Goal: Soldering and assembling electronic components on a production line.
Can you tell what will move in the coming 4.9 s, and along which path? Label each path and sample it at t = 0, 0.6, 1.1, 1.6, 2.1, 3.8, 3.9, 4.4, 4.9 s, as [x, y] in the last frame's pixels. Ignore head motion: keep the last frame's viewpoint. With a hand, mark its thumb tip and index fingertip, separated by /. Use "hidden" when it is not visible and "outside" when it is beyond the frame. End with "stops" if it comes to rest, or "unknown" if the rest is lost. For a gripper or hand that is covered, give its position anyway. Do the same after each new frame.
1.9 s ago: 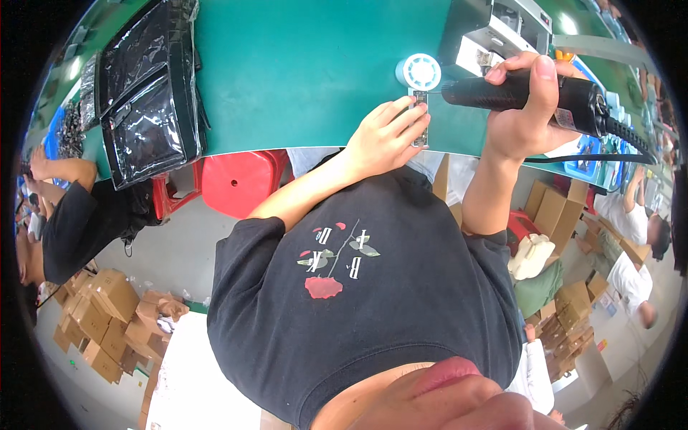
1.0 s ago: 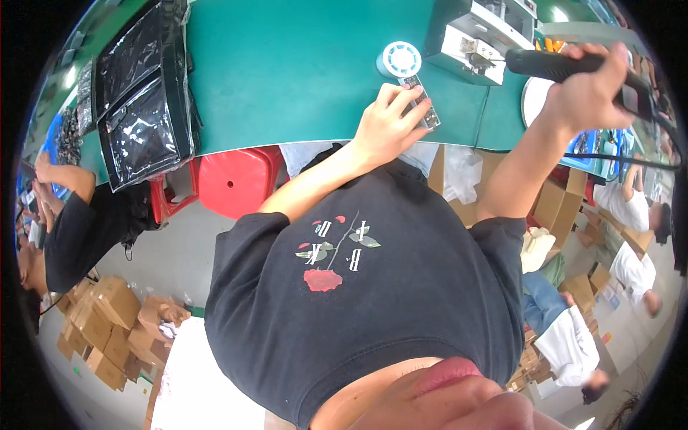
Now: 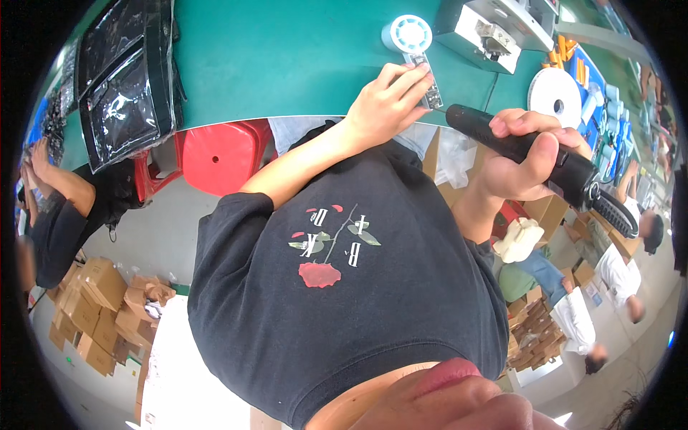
black electric screwdriver: [521, 148] [601, 93] [555, 132] [539, 136] [597, 71] [528, 151] stops
right hand: [544, 134]/[568, 132] [647, 92]/[637, 87] [598, 123]/[599, 122] [580, 126]/[586, 126] unknown

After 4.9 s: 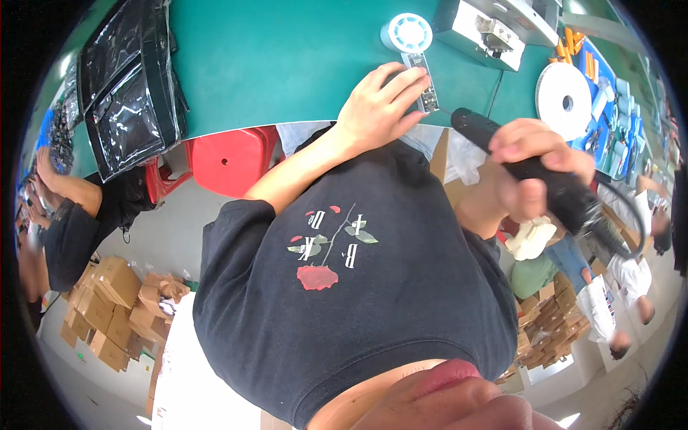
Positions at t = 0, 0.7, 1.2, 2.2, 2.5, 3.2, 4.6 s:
black electric screwdriver: [523, 163] [604, 135] [618, 98] [531, 77] [530, 80] [520, 85] [499, 130]
light blue handheld fan: [414, 57] [412, 56] [420, 64] [427, 65] [427, 66] [425, 62] hidden
right hand: [538, 189]/[567, 155] [653, 196]/[642, 155] unknown

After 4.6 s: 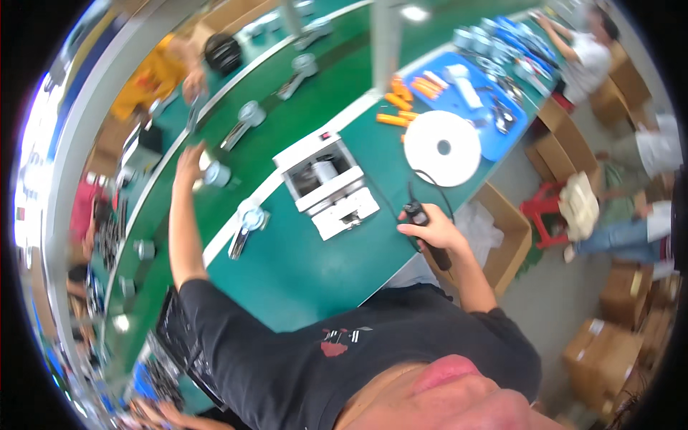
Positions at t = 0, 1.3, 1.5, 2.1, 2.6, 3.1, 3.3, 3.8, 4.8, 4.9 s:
black electric screwdriver: [427, 232] [442, 232] [417, 213] [357, 214] [335, 263] [334, 264] [335, 267] [390, 123] [326, 267] [327, 265]
light blue handheld fan: [210, 169] [339, 264] [341, 260] stops
left hand: [198, 169]/[200, 145] [365, 301]/[352, 279] [369, 292]/[357, 273] [378, 285]/[360, 271] stops
right hand: [400, 229]/[405, 221] [427, 213]/[423, 198] [415, 173]/[411, 169] [323, 184]/[341, 184] [312, 242]/[320, 231] [308, 245]/[315, 237] [312, 248]/[316, 241] [434, 70]/[417, 71] [294, 245]/[310, 238] [295, 243]/[311, 236]

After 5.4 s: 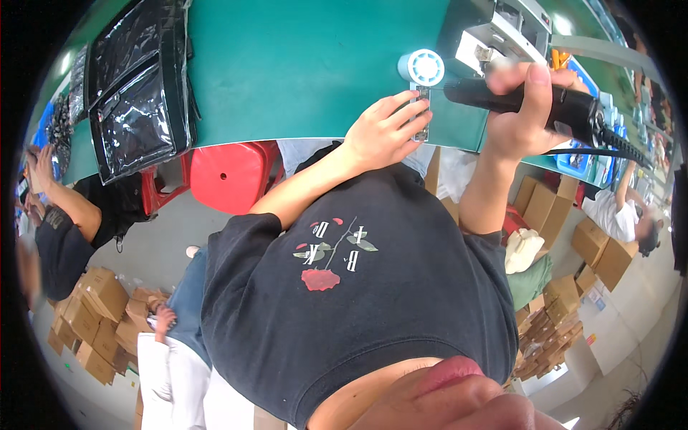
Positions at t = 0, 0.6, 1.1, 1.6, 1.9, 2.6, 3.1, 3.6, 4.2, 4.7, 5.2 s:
black electric screwdriver: [525, 102] [593, 109] [545, 151] [522, 159] [518, 160] [509, 175] [507, 167] [503, 173] [505, 178] [584, 84] [552, 153]
left hand: [415, 139]/[428, 116] [419, 137]/[437, 112] [428, 127]/[440, 102] stops
right hand: [534, 64]/[552, 70] [633, 95]/[620, 96] [574, 127]/[587, 129] [542, 131]/[563, 135] [536, 133]/[560, 136] [510, 178]/[540, 157] [514, 177]/[542, 150] [492, 186]/[528, 159] [474, 195]/[516, 167] [604, 48]/[608, 66] [578, 129]/[595, 140]

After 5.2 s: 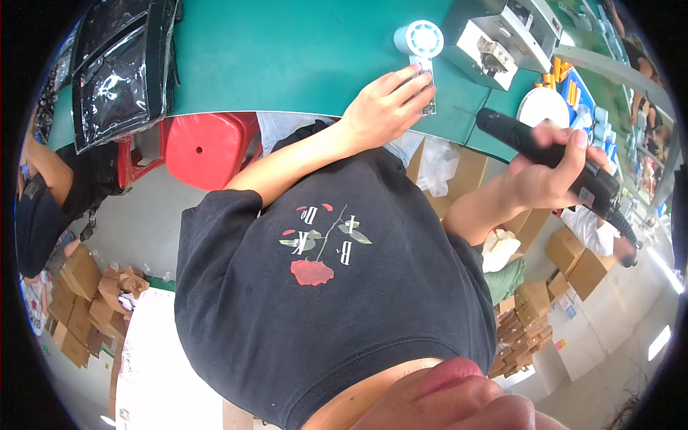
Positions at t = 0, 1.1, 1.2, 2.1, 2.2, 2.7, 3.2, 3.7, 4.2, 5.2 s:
black electric screwdriver: [548, 154] [525, 155] [523, 154] [578, 106] [573, 109] [524, 73] [515, 76] [512, 155] [470, 150] [468, 153]
right hand: [579, 133]/[594, 147] [547, 132]/[568, 145] [541, 131]/[566, 145] [605, 75]/[605, 93] [594, 76]/[603, 94] [538, 24]/[561, 42] [517, 33]/[546, 44] [510, 127]/[519, 118] [465, 123]/[468, 121] [461, 129]/[465, 121]

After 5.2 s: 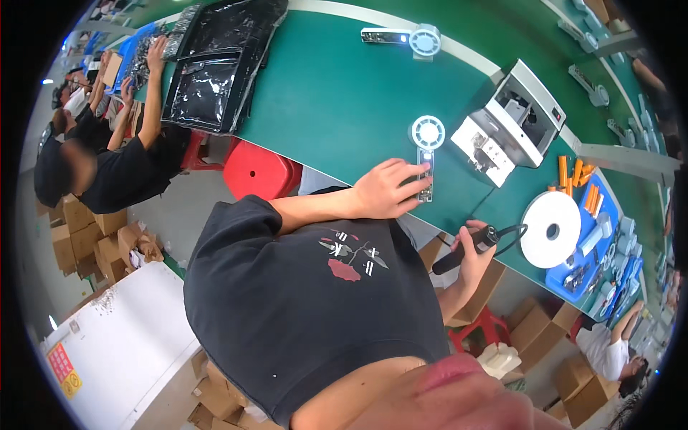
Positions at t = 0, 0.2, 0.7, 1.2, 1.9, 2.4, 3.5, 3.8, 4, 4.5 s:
black electric screwdriver: [464, 250] [464, 255] [464, 251] [495, 231] [532, 145] [509, 80] [524, 91] [529, 99] [531, 96] [524, 115]
light blue handheld fan: [427, 152] [426, 156] [428, 150] [435, 137] outside outside outside [509, 7] [514, 9] [533, 22]
left hand: [415, 198]/[429, 179] [416, 203]/[430, 185] [430, 177]/[421, 157] [437, 149]/[426, 142] [470, 38]/outside [479, 29]/outside [478, 26]/outside [489, 40]/[492, 2] [492, 43]/[496, 3] [500, 58]/[505, 6]
right hand: [463, 226]/[470, 221] [463, 231]/[469, 225] [468, 224]/[473, 219] [475, 220]/[479, 217] [591, 117]/[580, 95] [562, 36]/[566, 25] [553, 44]/[581, 33] [550, 48]/[586, 43] [549, 45]/[587, 41] [570, 72]/[600, 62]

